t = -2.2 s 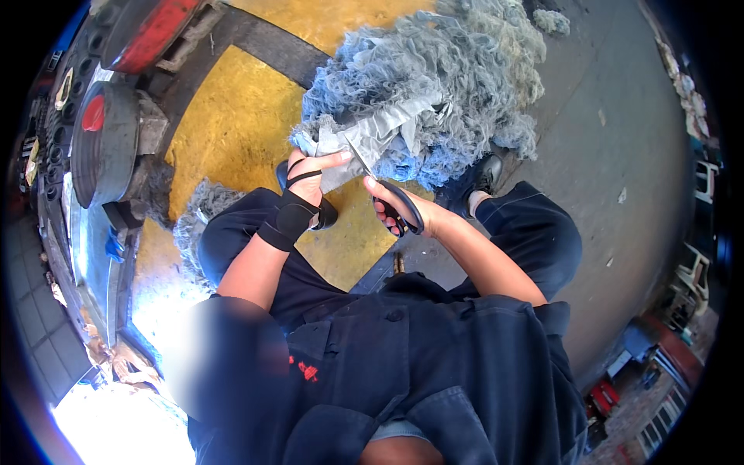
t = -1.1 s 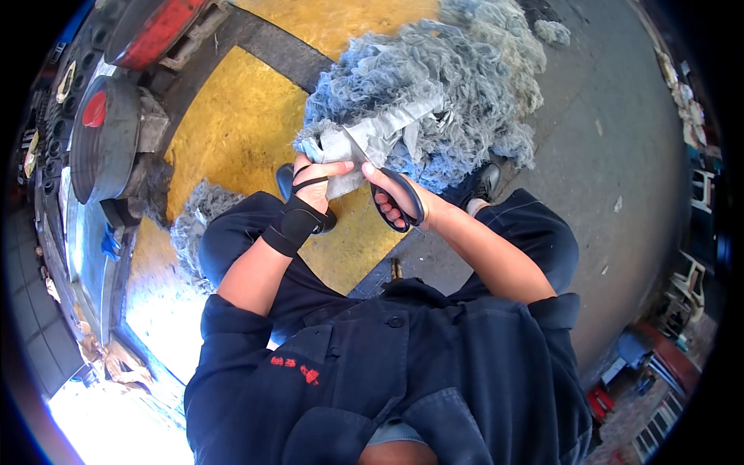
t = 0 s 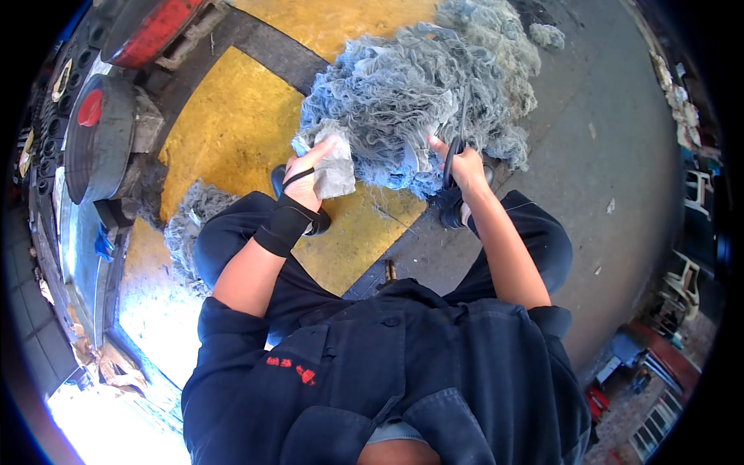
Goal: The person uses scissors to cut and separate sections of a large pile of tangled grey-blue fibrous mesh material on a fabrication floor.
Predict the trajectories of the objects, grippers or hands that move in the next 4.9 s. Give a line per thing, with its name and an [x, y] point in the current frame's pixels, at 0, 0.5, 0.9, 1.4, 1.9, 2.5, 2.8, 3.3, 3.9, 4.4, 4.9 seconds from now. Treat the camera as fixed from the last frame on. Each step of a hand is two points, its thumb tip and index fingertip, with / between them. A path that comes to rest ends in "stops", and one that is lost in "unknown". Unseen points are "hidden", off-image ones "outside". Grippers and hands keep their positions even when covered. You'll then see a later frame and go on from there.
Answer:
black-handled scissors: [456, 145] [429, 110] [612, 115] [619, 136] [603, 86] [573, 66] [509, 168] [399, 211] [400, 202] [400, 198] [395, 192]
long grey mesh strip: [366, 139] [309, 123] [355, 56] [394, 141] [417, 148] [408, 147] [395, 146] [394, 148] [387, 149] [385, 142] [378, 153]
left hand: [331, 144]/[333, 137] [198, 108]/[223, 96] [71, 142]/[83, 141] [165, 128]/[172, 133] [274, 125]/[273, 118] [357, 175]/[353, 176] [355, 164]/[355, 164] [359, 155]/[359, 157] [364, 154]/[363, 158] [363, 147]/[361, 151] [368, 159]/[364, 164]
right hand: [429, 139]/[443, 160] [420, 120]/[424, 123] [609, 100]/[605, 100] [614, 128]/[615, 133] [589, 76]/[592, 83] [563, 63]/[577, 73] [482, 135]/[485, 175] [391, 196]/[378, 229] [391, 188]/[391, 223] [392, 185]/[397, 222] [386, 178]/[391, 214]

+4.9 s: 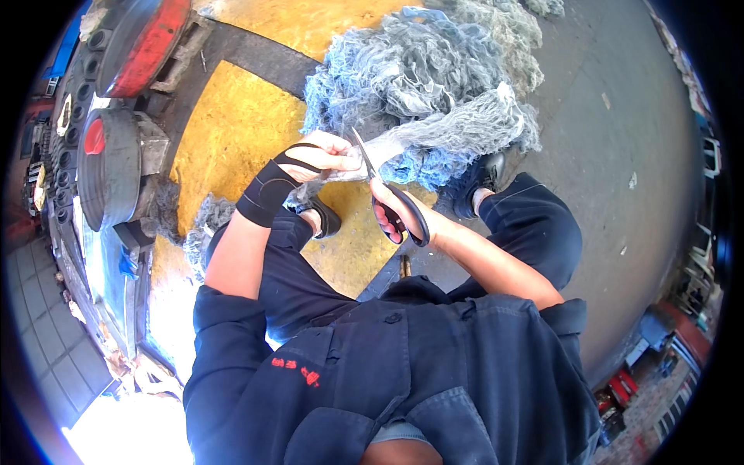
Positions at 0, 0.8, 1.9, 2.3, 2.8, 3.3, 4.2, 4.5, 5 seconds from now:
black-handled scissors: [387, 195] [437, 145] [440, 143] [524, 135] [619, 148] [626, 144] [501, 89] [453, 105] [441, 126]
long grey mesh strip: [367, 155] [223, 162] [152, 299] [170, 251] hidden hidden hidden hidden hidden
wide frayed grey-blue mesh sheet: hidden hidden hidden hidden [448, 155] [472, 111] [417, 116] [658, 258] [702, 225]
left hand: [357, 163]/[354, 168] [168, 109]/[177, 107] [67, 294]/[73, 289] [114, 278]/[112, 278] [242, 110]/[234, 101] [440, 139]/[426, 138] outside unknown
right hand: [375, 182]/[386, 218] [426, 125]/[420, 154] [424, 124]/[429, 149] [517, 103]/[493, 129] [631, 126]/[609, 131] [631, 115]/[604, 122] [484, 77]/[486, 92] [431, 106]/[437, 114] [421, 131]/[416, 137]

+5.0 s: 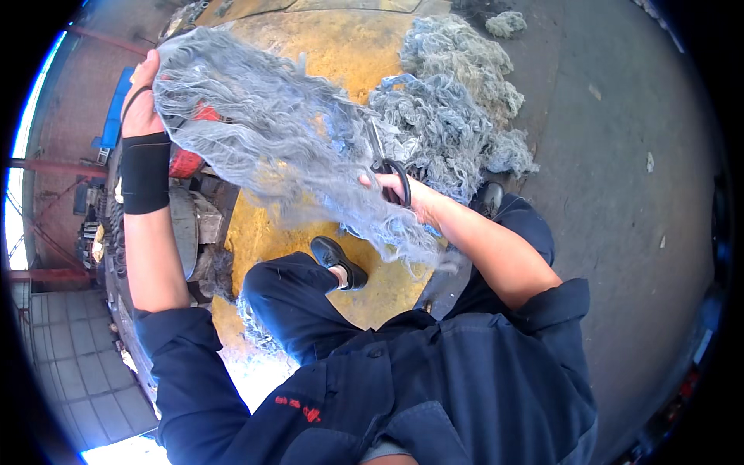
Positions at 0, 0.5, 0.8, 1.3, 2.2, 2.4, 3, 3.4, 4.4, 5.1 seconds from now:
black-handled scissors: [387, 171] [518, 95] [492, 112] [443, 136] [425, 128] [422, 136] [406, 140] [384, 218] [362, 215] [363, 212]
wide frayed grey-blue mesh sheet: [285, 134] [347, 109] [357, 132] [356, 148] [350, 154] [345, 159] [311, 158] [298, 174] [282, 168] [285, 166]
left hand: [157, 55]/[178, 50] [220, 101]/[227, 101] [246, 122]/[251, 124] [389, 186]/[410, 207] [353, 192]/[358, 178] [351, 193]/[355, 183] [342, 175]/[344, 168] [311, 186]/[316, 182] [312, 182]/[316, 179] [322, 190]/[323, 181]
right hand: [369, 179]/[372, 184] [494, 82]/[504, 91] [465, 108]/[474, 115] [421, 132]/[421, 134] [402, 138]/[416, 139] [399, 148]/[413, 148] [383, 143]/[401, 151] [366, 212]/[386, 243] [347, 203]/[368, 236] [345, 202]/[367, 236]

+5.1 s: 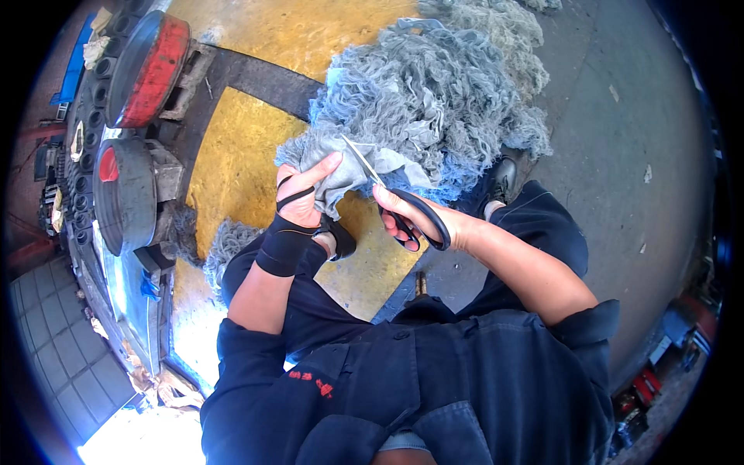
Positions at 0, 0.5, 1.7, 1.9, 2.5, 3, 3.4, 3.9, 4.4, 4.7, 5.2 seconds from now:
black-handled scissors: [398, 200] [400, 204] [401, 206] [400, 204] [402, 202] [395, 201] [395, 193] [401, 196] [401, 194] [412, 189] [369, 133]
wide frayed grey-blue mesh sheet: [334, 156] [331, 158] [333, 163] [332, 163] [333, 164] [330, 164] [341, 163] [341, 161] [343, 162] [314, 157] [304, 156]
left hand: [338, 161]/[338, 146] [337, 160]/[333, 139] [341, 166]/[338, 143] [341, 165]/[338, 140] [343, 166]/[333, 135] [337, 164]/[326, 137] [350, 168]/[343, 141] [350, 164]/[344, 137] [355, 167]/[347, 138] [322, 154]/[321, 137] [303, 154]/[300, 131]
right hand: [378, 186]/[397, 229] [383, 186]/[394, 232] [382, 187]/[403, 233] [383, 183]/[403, 233] [384, 179]/[404, 232] [379, 179]/[397, 229] [383, 174]/[401, 223] [386, 174]/[409, 221] [389, 170]/[405, 217] [392, 194]/[425, 214] [352, 165]/[378, 142]

